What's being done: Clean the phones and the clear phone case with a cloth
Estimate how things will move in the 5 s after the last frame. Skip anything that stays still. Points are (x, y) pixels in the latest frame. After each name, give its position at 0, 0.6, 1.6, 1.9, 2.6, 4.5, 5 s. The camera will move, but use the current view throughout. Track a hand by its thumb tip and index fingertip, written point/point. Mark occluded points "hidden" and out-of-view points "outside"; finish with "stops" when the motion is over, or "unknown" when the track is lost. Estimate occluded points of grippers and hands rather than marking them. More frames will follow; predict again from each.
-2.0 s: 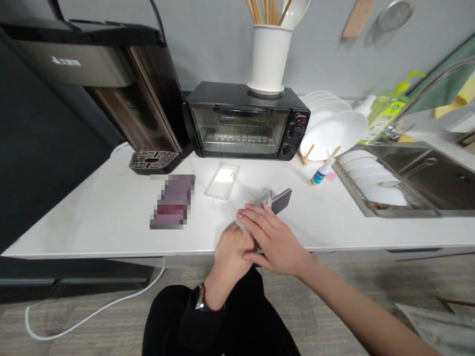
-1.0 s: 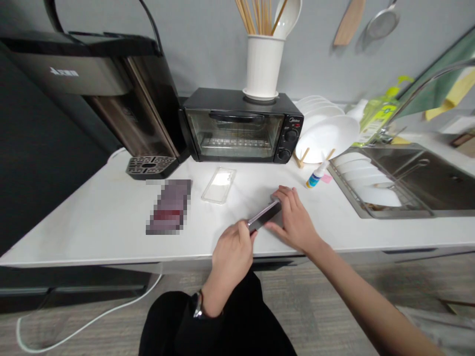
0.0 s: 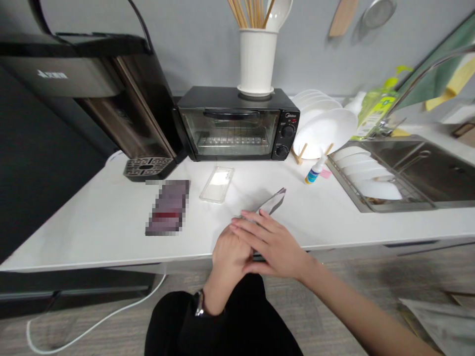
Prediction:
light grey cleaning cloth: (256, 214) (287, 192) (285, 185) (285, 183) (241, 226) hidden hidden
right hand: (243, 275)/(236, 226) (252, 231)/(259, 203) (234, 269)/(228, 228) (264, 201)/(258, 199) (237, 217)/(236, 218) (238, 222)/(241, 225) (227, 241)/(231, 236)

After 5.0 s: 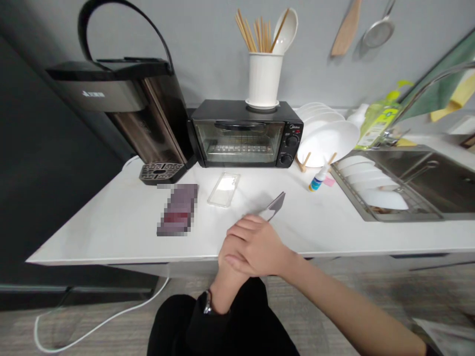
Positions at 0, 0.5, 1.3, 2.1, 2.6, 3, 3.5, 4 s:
lilac smartphone: hidden hidden (254, 191) (254, 192) (263, 185) (269, 180) (262, 188) (259, 191)
light grey cleaning cloth: hidden (265, 194) hidden (255, 168) (266, 166) (275, 165) (264, 184) (262, 186)
right hand: (233, 243)/(237, 238) (226, 235)/(228, 219) (267, 154)/(256, 157) (263, 167)/(249, 165) (268, 173)/(252, 167) (278, 168)/(261, 172) (273, 183)/(257, 180) (277, 179)/(261, 181)

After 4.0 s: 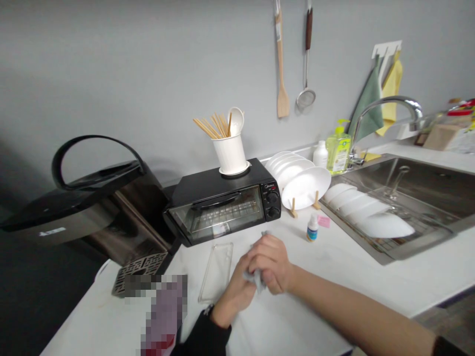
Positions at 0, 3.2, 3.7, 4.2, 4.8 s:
lilac smartphone: (257, 270) hidden (266, 245) (254, 239) (250, 241)
light grey cleaning cloth: (255, 276) (265, 239) (271, 228) (267, 229) (274, 212)
right hand: (269, 266)/(254, 264) (256, 289)/(251, 288) (280, 221)/(272, 223) (250, 258)/(236, 250) (252, 231)/(249, 226)

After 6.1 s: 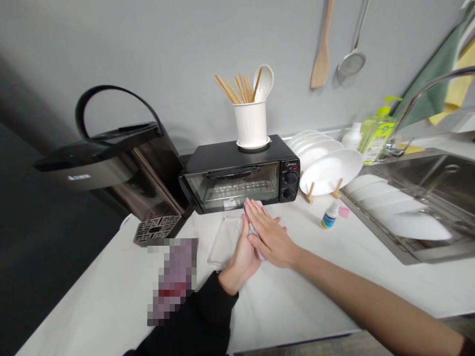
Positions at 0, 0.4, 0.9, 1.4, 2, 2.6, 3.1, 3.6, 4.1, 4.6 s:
lilac smartphone: (257, 232) (265, 250) (271, 212) (258, 217) (250, 210) (256, 222) (255, 216) (252, 228) (243, 213) (260, 233)
light grey cleaning cloth: (257, 216) (269, 215) (296, 196) (274, 221) (260, 212) (262, 213) (265, 215) (255, 217) (246, 222) (254, 218)
left hand: (248, 214)/(268, 209) (255, 212)/(274, 216) (251, 209)/(281, 220) (251, 207)/(252, 221) (248, 210)/(249, 212) (246, 208)/(249, 214) (255, 212)/(241, 198) (237, 206)/(260, 200) (234, 206)/(258, 199) (248, 207)/(268, 202)
right hand: (249, 235)/(248, 204) (251, 238)/(244, 207) (283, 187)/(288, 206) (271, 199)/(259, 208) (253, 219)/(264, 202) (257, 214)/(259, 226) (259, 212)/(256, 218) (244, 254)/(243, 208) (249, 253)/(236, 221) (257, 233)/(247, 206)

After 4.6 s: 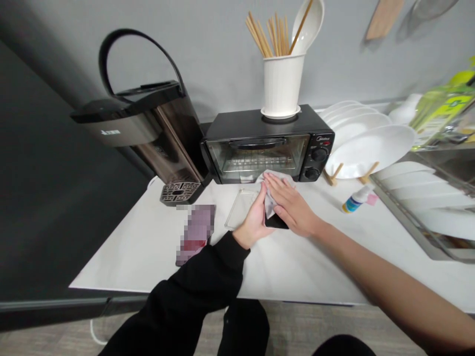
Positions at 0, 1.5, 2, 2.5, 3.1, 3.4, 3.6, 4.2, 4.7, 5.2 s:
lilac smartphone: (275, 207) hidden hidden (270, 188) (274, 188) (265, 188) (267, 188) (269, 187) (267, 193) (273, 195)
light grey cleaning cloth: (273, 191) (273, 194) (272, 201) (278, 200) (282, 197) (279, 201) (276, 195) (284, 197) (277, 204) (281, 199)
right hand: (274, 205)/(266, 178) (275, 190)/(262, 198) (274, 205)/(267, 201) (277, 203)/(272, 197) (276, 196)/(275, 199) (276, 192)/(272, 192) (273, 201)/(273, 185) (279, 190)/(302, 171) (271, 197)/(277, 202) (273, 195)/(272, 199)

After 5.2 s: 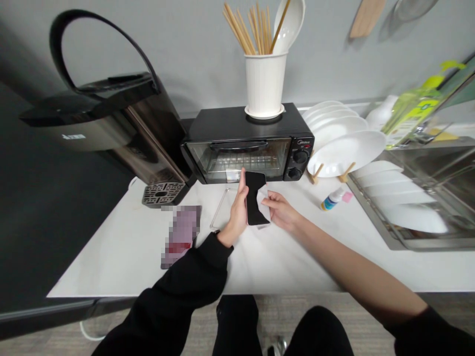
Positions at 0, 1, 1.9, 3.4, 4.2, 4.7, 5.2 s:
lilac smartphone: (257, 198) (265, 210) (263, 210) (257, 209) hidden hidden hidden
light grey cleaning cloth: (263, 203) (271, 205) (271, 209) (266, 202) (248, 207) (259, 235) (259, 250)
left hand: (247, 187)/(249, 171) (257, 192)/(257, 181) (256, 187)/(264, 178) (243, 188)/(249, 174) unknown
right hand: (256, 199)/(256, 201) (263, 187)/(255, 204) (260, 188)/(256, 198) (265, 188)/(256, 202) (238, 240)/(248, 192) (246, 267)/(249, 233) (245, 273)/(249, 222)

